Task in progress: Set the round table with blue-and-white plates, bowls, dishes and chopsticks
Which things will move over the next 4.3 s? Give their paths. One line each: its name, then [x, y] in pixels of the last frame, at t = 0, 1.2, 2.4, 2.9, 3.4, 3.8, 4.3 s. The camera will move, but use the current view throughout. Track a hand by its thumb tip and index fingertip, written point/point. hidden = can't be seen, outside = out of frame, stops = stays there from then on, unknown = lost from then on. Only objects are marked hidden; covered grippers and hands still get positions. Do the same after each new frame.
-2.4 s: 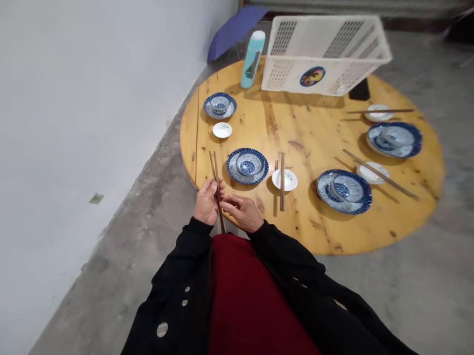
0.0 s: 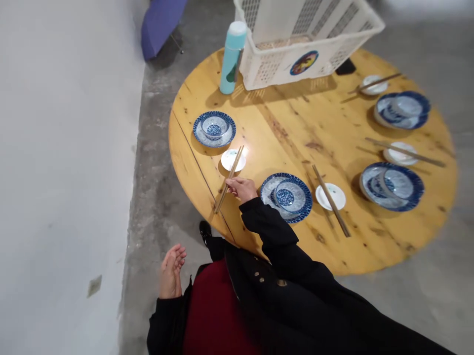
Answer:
pair of brown wooden chopsticks: [230, 178] [224, 157] [231, 155] [231, 154] [231, 155] [229, 156] [234, 153]
left hand: [175, 249]/[179, 246] [215, 173]/[212, 179] [219, 175]/[218, 178] [220, 173]/[217, 177] [221, 172]/[218, 178] [218, 163]/[215, 164] [239, 155]/[235, 148]
right hand: [226, 180]/[227, 184] [220, 159]/[220, 169] [217, 185]/[215, 190] [216, 186]/[215, 191] [216, 186]/[215, 191] [217, 186]/[216, 191] [223, 196]/[222, 202]

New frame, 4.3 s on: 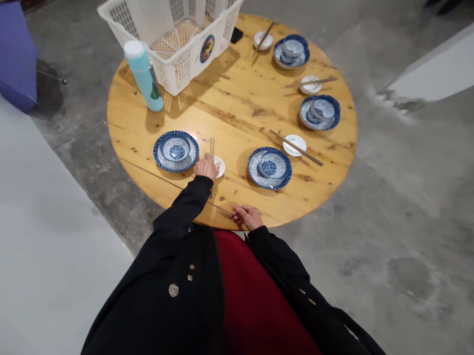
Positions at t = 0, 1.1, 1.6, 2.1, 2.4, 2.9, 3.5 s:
left hand: [218, 163]/[209, 160] [214, 164]/[210, 161] [209, 165]/[201, 164] [183, 211]/[186, 216] [183, 198]/[183, 196] [180, 196]/[182, 195] [179, 202]/[180, 201]
right hand: [233, 207]/[234, 211] [234, 207]/[237, 211] [240, 209]/[241, 212] [244, 214]/[243, 214] [248, 208]/[247, 207] [255, 224]/[254, 225] [251, 242]/[251, 242]

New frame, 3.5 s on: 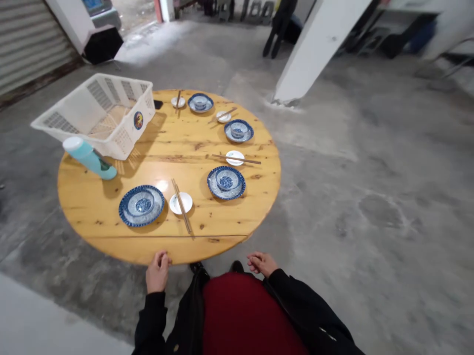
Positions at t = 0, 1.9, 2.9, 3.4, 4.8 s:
pair of brown wooden chopsticks: [182, 206] [186, 194] [245, 158] [250, 137] [232, 108]
pair of brown wooden chopsticks: [238, 159] [238, 159] [238, 159] [242, 142] hidden
left hand: [167, 253]/[168, 252] [206, 203]/[203, 207] [247, 154]/[251, 154] [258, 131]/[256, 139] [229, 103]/[234, 104]
right hand: [249, 258]/[249, 258] [316, 246]/[313, 249] [341, 177]/[336, 183] [325, 147]/[322, 153] [283, 94]/[282, 101]

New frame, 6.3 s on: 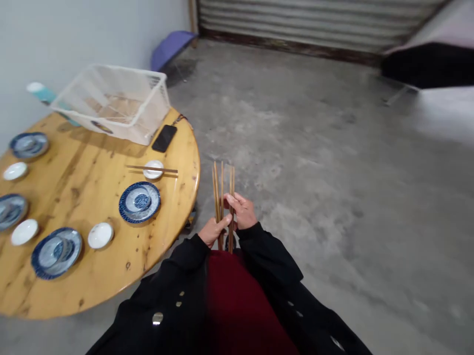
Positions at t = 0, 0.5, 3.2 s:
pair of brown wooden chopsticks: [221, 207] [190, 186] [149, 119]
left hand: [232, 214]/[231, 228] [200, 189]/[206, 202] unknown
right hand: [226, 195]/[223, 199] [193, 177]/[191, 184] [136, 124]/[151, 131]

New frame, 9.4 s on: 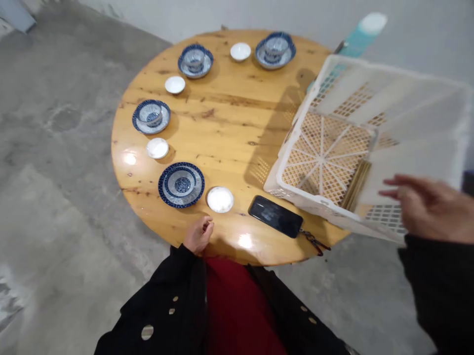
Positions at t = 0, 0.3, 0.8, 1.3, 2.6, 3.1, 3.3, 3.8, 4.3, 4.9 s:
left hand: [212, 224]/[214, 222] [180, 239]/[184, 235] [83, 285]/[93, 278] [58, 259]/[73, 254] [45, 106]/[58, 112] [83, 77]/[95, 86] [97, 55]/[106, 65] [142, 24]/[148, 35] [219, 8]/[220, 17] [190, 9]/[192, 19]
right hand: [400, 188]/[385, 175] [283, 238]/[274, 230] [120, 287]/[115, 287] [86, 252]/[87, 252] [52, 115]/[56, 114] [87, 83]/[90, 84] [104, 69]/[108, 70] [128, 70]/[132, 73] [147, 65]/[152, 71] [148, 52]/[154, 60]

